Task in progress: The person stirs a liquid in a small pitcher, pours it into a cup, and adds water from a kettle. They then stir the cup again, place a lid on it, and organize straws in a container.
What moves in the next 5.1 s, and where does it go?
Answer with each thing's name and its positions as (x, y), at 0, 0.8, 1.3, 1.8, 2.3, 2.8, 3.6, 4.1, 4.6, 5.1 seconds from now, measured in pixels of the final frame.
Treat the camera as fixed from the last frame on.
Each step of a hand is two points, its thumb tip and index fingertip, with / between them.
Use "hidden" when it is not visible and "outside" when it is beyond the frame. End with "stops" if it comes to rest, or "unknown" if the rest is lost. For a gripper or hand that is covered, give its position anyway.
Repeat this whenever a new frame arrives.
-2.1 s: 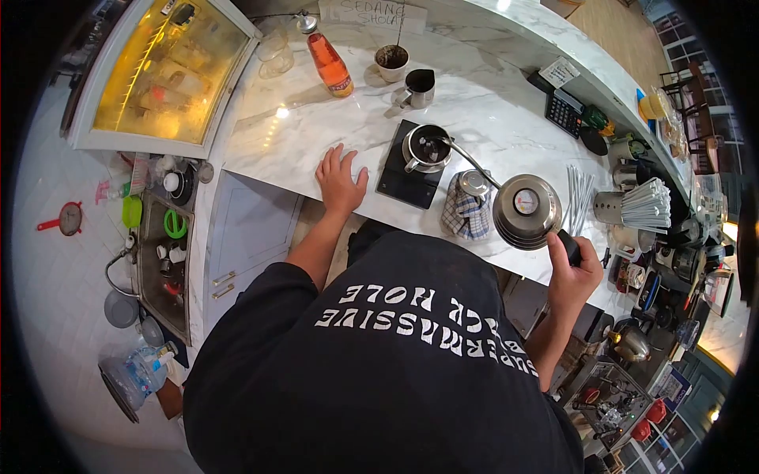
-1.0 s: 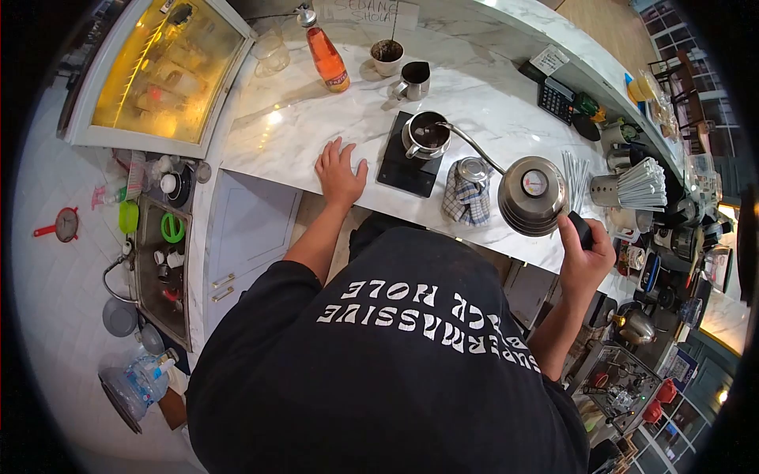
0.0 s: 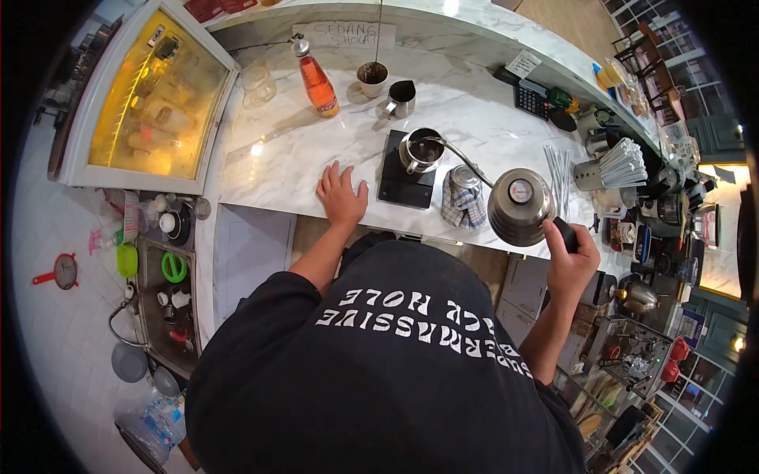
steel gooseneck kettle: (522, 206) (509, 230) (508, 220) (510, 233) (505, 221) (513, 233) (518, 227) (507, 224) stops
right hand: (546, 222)/(556, 231) (534, 249)/(543, 258) (535, 239)/(544, 250) (535, 252)/(544, 261) (531, 241)/(539, 250) (539, 252)/(547, 261) (549, 249)/(554, 258) (538, 246)/(544, 254) stops

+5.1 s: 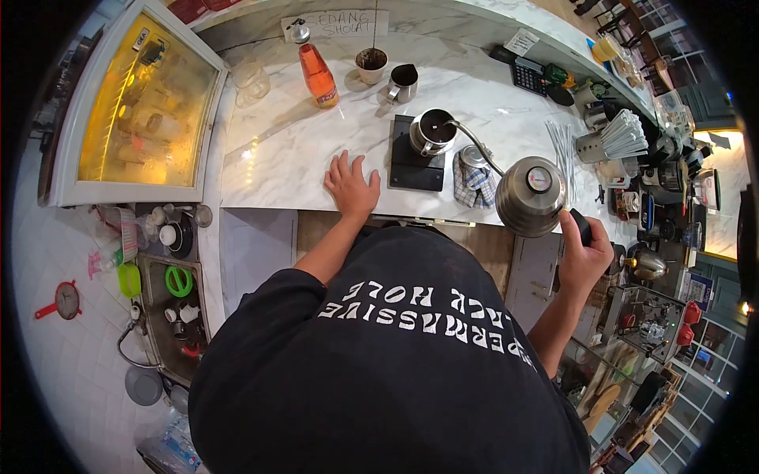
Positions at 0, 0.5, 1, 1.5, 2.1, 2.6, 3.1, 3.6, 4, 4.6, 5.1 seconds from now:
steel gooseneck kettle: (531, 196) (542, 195) (530, 198) (536, 198) (529, 188) (524, 187) (520, 161) (503, 110) (487, 98) (478, 100) (479, 100)
right hand: (564, 213)/(570, 221) (575, 213)/(580, 221) (562, 214)/(568, 222) (566, 214)/(572, 224) (557, 202)/(564, 213) (555, 199)/(561, 207) (560, 169)/(559, 175) (533, 112)/(534, 123) (517, 100)/(518, 110) (506, 105)/(507, 115) (472, 161)/(493, 138)

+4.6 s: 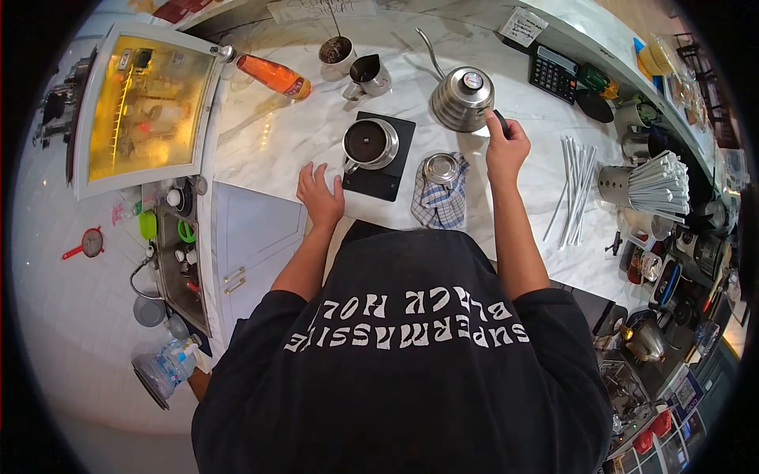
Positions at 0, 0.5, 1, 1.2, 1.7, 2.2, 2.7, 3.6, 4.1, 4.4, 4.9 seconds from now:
round steel lid: (440, 168) (441, 168) (441, 168) (420, 142) (365, 141) stops
white wrapped straw: hidden hidden hidden hidden hidden hidden hidden hidden (609, 200) (613, 237) (689, 218)
white wrapped straw: hidden hidden hidden hidden hidden hidden hidden hidden (569, 191) (574, 199) (664, 186)
left hand: (337, 178)/(323, 164) (336, 181)/(324, 165) (334, 185)/(323, 170) (332, 189)/(322, 173) (328, 195)/(320, 174) (323, 195)/(317, 177) (367, 214)/(367, 202) (576, 206)/(568, 198) (572, 206)/(562, 200) (577, 206)/(572, 202) (662, 207)/(664, 201)
right hand: (487, 112)/(490, 124) (432, 175)/(470, 150) (428, 176)/(462, 140) (400, 160)/(442, 121) (353, 163)/(369, 121) (387, 174)/(425, 147) (563, 223)/(584, 221) (591, 231)/(599, 213) (600, 231)/(606, 216) (616, 237)/(619, 227) (671, 220)/(674, 213)

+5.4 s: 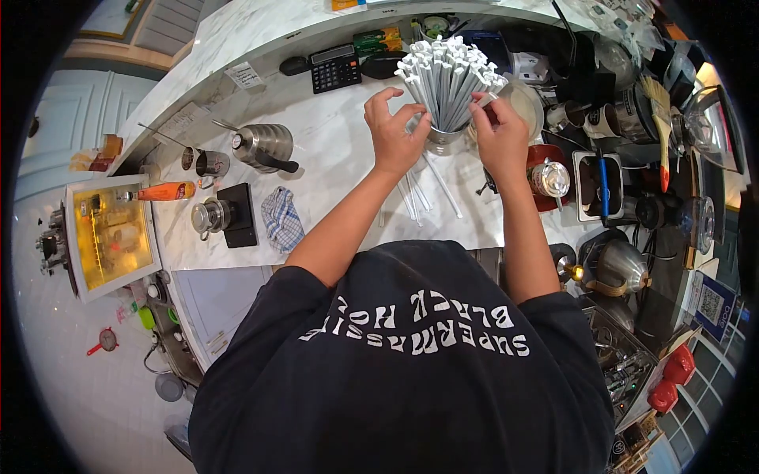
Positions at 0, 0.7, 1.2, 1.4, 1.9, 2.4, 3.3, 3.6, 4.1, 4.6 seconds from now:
white wrapped straw: (441, 184) (441, 184) (418, 172) (423, 168) (457, 143) (463, 122) (467, 108) (470, 104) hidden hidden
white wrapped straw: hidden hidden (398, 157) (393, 156) (363, 120) (402, 95) (415, 100) (416, 92) hidden hidden
white wrapped straw: hidden hidden hidden hidden hidden hidden hidden hidden (399, 172) (400, 153)
white wrapped straw: hidden hidden hidden hidden hidden hidden hidden hidden (380, 176) (376, 155)
left hand: (428, 119)/(423, 114) (397, 173)/(390, 172) (401, 181)/(393, 182) (393, 183)/(385, 183) (389, 134)/(384, 132) (426, 107)/(420, 101) (431, 115)/(426, 111) (430, 119)/(419, 110) (390, 173)/(374, 178) (378, 173)/(371, 175)
right hand: (473, 107)/(475, 97) (441, 179)/(449, 165) (444, 180)/(441, 159) (450, 183)/(450, 159) (473, 117)/(476, 105) (470, 111)/(474, 103) (465, 121)/(471, 116) (466, 120)/(473, 115) (409, 177)/(414, 166) (420, 181)/(420, 163)

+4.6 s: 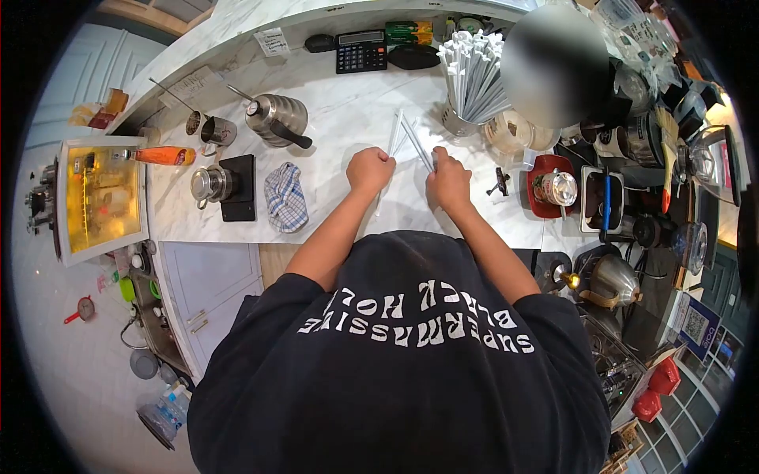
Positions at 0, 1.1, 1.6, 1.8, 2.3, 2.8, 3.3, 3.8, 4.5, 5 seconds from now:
white wrapped straw: (417, 143) (521, 113) (504, 102) (506, 100) (498, 92) (499, 89) (498, 87) hidden hidden hidden
white wrapped straw: (393, 142) (449, 82) (454, 82) (457, 78) (457, 73) (463, 72) (459, 71) hidden hidden hidden
white wrapped straw: hidden (444, 170) (444, 170) (444, 170) (444, 170) (444, 170) (444, 170) (444, 170) (427, 151) (552, 107)
white wrapped straw: hidden hidden hidden hidden hidden hidden hidden hidden (396, 147) (388, 99)
left hand: (392, 160)/(385, 162) (465, 97)/(453, 91) (463, 98)/(452, 91) (467, 94)/(456, 86) (461, 83)/(450, 81) (470, 79)/(456, 72) (465, 82)/(452, 74) (406, 128)/(396, 114) (382, 166)/(378, 166) (389, 132)/(384, 130)
right hand: (434, 173)/(436, 156) (501, 109)/(504, 106) (487, 108)/(496, 114) (491, 104)/(500, 115) (484, 94)/(491, 104) (489, 93)/(496, 103) (487, 92)/(493, 100) (461, 143)/(471, 138) (444, 171)/(448, 168) (504, 117)/(516, 107)

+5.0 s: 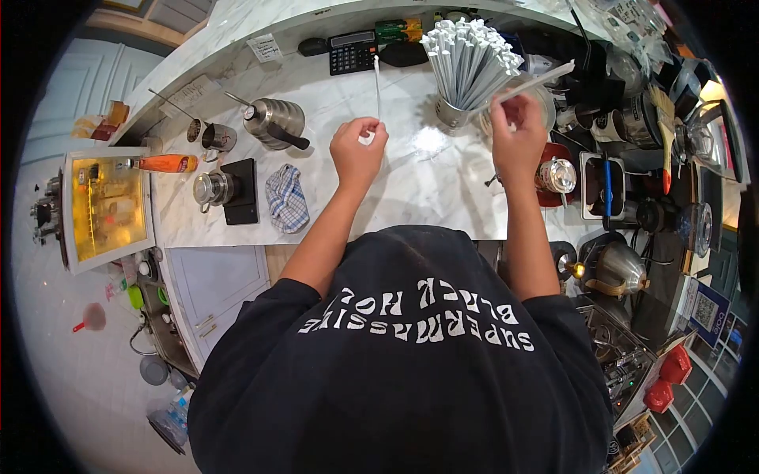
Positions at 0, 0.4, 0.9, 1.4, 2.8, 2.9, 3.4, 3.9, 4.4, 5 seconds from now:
bunch of wrapped straws: (468, 63) (468, 63) (468, 63) (468, 63) (471, 58) (471, 58) (462, 56) (451, 54) (445, 55) (456, 62)
white wrapped straw: (531, 84) (501, 84) (502, 79) (492, 75) hidden hidden hidden hidden hidden hidden
white wrapped straw: (378, 95) (412, 47) (440, 74) (445, 56) hidden hidden hidden hidden hidden hidden
left hand: (381, 127)/(376, 125) (424, 74)/(418, 69) (447, 91)/(442, 85) (452, 70)/(439, 64) (446, 44)/(446, 18) (445, 39)/(447, 17) (435, 30)/(439, 16) (410, 38)/(401, 21) (388, 58)/(379, 46) (403, 42)/(395, 27)
right hand: (492, 105)/(504, 93) (483, 90)/(493, 86) (481, 89)/(489, 91) (476, 90)/(485, 90) (505, 68)/(517, 61) (504, 57)/(515, 44) (481, 49)/(488, 25) (455, 57)/(469, 19) (440, 68)/(455, 20) (487, 58)/(494, 28)

